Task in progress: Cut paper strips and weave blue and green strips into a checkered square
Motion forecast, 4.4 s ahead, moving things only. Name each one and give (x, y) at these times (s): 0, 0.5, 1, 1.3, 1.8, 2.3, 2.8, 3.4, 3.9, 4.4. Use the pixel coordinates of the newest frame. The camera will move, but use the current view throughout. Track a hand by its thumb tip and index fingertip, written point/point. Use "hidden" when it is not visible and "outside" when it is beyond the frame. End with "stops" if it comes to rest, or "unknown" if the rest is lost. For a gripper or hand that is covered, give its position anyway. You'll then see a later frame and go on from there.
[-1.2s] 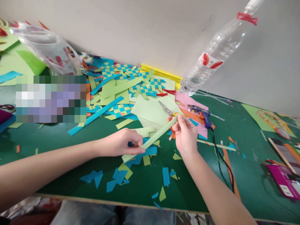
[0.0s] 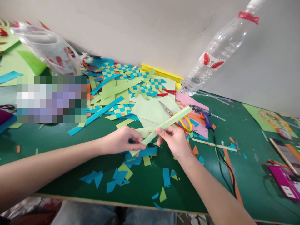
folded light green paper strip: (161, 129) (166, 127) (168, 124) (158, 133) (161, 133) (157, 129) (151, 123) (146, 119) (128, 116) (130, 121)
left hand: (146, 148)/(136, 153) (147, 146)/(138, 152) (146, 147)/(142, 147) (148, 149)/(142, 151) (146, 144)/(139, 150) (144, 138)/(137, 144) (135, 124)/(133, 128) (133, 118)/(135, 117) (126, 109)/(123, 109) (134, 123)/(138, 119)
right hand: (156, 129)/(156, 136) (157, 128)/(158, 138) (163, 124)/(162, 135) (151, 136)/(152, 145) (151, 138)/(149, 141) (160, 130)/(158, 131) (166, 122)/(167, 120) (165, 122)/(166, 117) (179, 120)/(179, 116) (173, 122)/(179, 118)

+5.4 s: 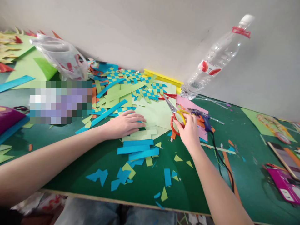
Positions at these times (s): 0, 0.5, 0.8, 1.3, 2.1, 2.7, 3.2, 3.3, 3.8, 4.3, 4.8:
scissors with red and yellow handles: (175, 112) (179, 110) (173, 115) (168, 124) (170, 125) (169, 124) (168, 126) (168, 126) (167, 126) (168, 127) (165, 126)
left hand: (139, 128)/(145, 127) (138, 125)/(142, 122) (137, 122)/(140, 119) (141, 127)/(147, 121) (140, 123)/(147, 121) (138, 120)/(146, 119) (139, 123)/(146, 122) (140, 124)/(147, 121) stops
right hand: (176, 120)/(181, 114) (176, 122)/(184, 114) (171, 125)/(178, 115) (171, 132)/(172, 121) (174, 132)/(174, 121) (174, 132)/(173, 120) (174, 133)/(172, 122) (174, 133)/(172, 122) (173, 133)/(172, 121) (175, 133)/(173, 123) (171, 133)/(170, 123)

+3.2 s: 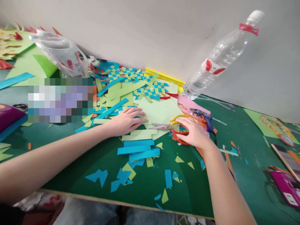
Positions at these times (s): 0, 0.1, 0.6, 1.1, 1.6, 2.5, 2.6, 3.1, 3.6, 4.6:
folded light green paper strip: (125, 122) (125, 122) (125, 122) (125, 122) (125, 122) (125, 122) (125, 122) (126, 123) (137, 123) (138, 122)

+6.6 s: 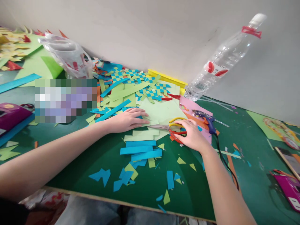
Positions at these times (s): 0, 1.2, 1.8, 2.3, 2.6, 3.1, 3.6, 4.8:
left hand: (141, 125)/(150, 124) (136, 122)/(151, 125) (135, 121)/(150, 125) (137, 122)/(150, 125) (141, 123)/(150, 123) (143, 126)/(148, 119) (141, 123)/(150, 125) (137, 122)/(151, 124)

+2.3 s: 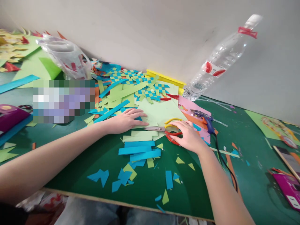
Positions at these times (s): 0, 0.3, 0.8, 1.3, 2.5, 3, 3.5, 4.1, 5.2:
left hand: (136, 122)/(148, 125) (139, 123)/(148, 123) (141, 127)/(147, 119) (139, 123)/(149, 125) (135, 122)/(150, 124) stops

